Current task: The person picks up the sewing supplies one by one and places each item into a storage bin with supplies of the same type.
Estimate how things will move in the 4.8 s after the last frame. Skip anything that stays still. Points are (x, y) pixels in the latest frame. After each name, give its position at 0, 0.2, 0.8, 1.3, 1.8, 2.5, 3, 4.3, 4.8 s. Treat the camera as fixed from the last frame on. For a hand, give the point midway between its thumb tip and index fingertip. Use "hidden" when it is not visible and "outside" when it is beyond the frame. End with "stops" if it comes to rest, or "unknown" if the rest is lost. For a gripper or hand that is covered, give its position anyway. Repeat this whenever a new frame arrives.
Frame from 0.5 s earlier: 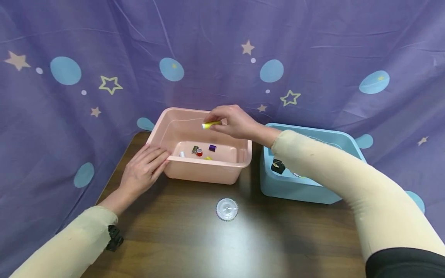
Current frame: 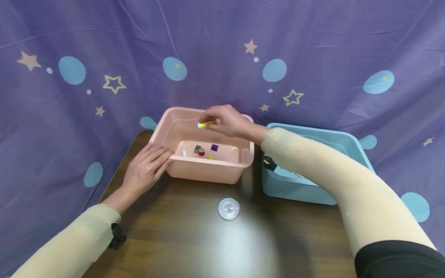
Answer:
yellow thread spool: (207, 124) (206, 125) (202, 123) (200, 129) (202, 132) (208, 156) stops
left hand: (167, 156) (166, 156) (166, 157) (167, 157) (166, 157) (166, 157) (167, 156) (169, 156) (177, 154)
right hand: (197, 125) (195, 126) (192, 125) (194, 130) (194, 133) (199, 133) (210, 131) (242, 147) (271, 151)

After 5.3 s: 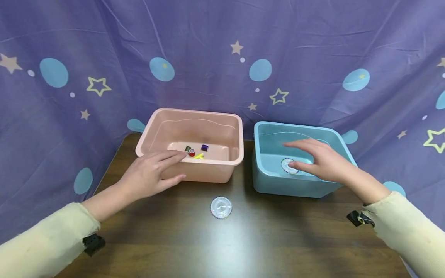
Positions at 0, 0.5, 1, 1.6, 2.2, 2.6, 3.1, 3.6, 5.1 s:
left hand: (182, 165) (195, 184) (202, 199) (208, 206) (214, 208) (217, 207) (221, 206) stops
right hand: (281, 156) (304, 162) (322, 168) (332, 176) (338, 180) stops

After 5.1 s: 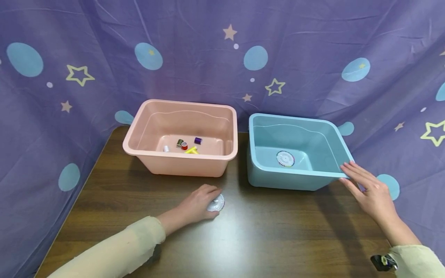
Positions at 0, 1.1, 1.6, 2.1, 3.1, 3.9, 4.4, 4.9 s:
round white wheel of sewing pins: (215, 202) (214, 204) (217, 200) (224, 195) (243, 174) (262, 158) (274, 147) (284, 141)
left hand: (215, 201) (215, 205) (217, 200) (225, 196) (244, 175) (263, 160) (275, 149) (285, 143)

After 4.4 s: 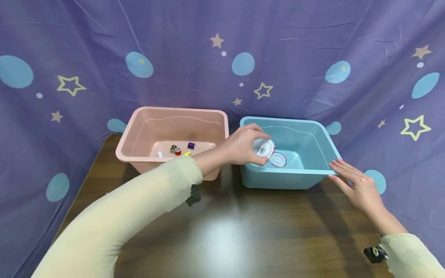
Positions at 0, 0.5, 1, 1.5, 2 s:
round white wheel of sewing pins: (264, 148) (273, 141) (278, 138) (277, 140) (275, 140)
left hand: (265, 150) (274, 143) (278, 139) (277, 139) (274, 138)

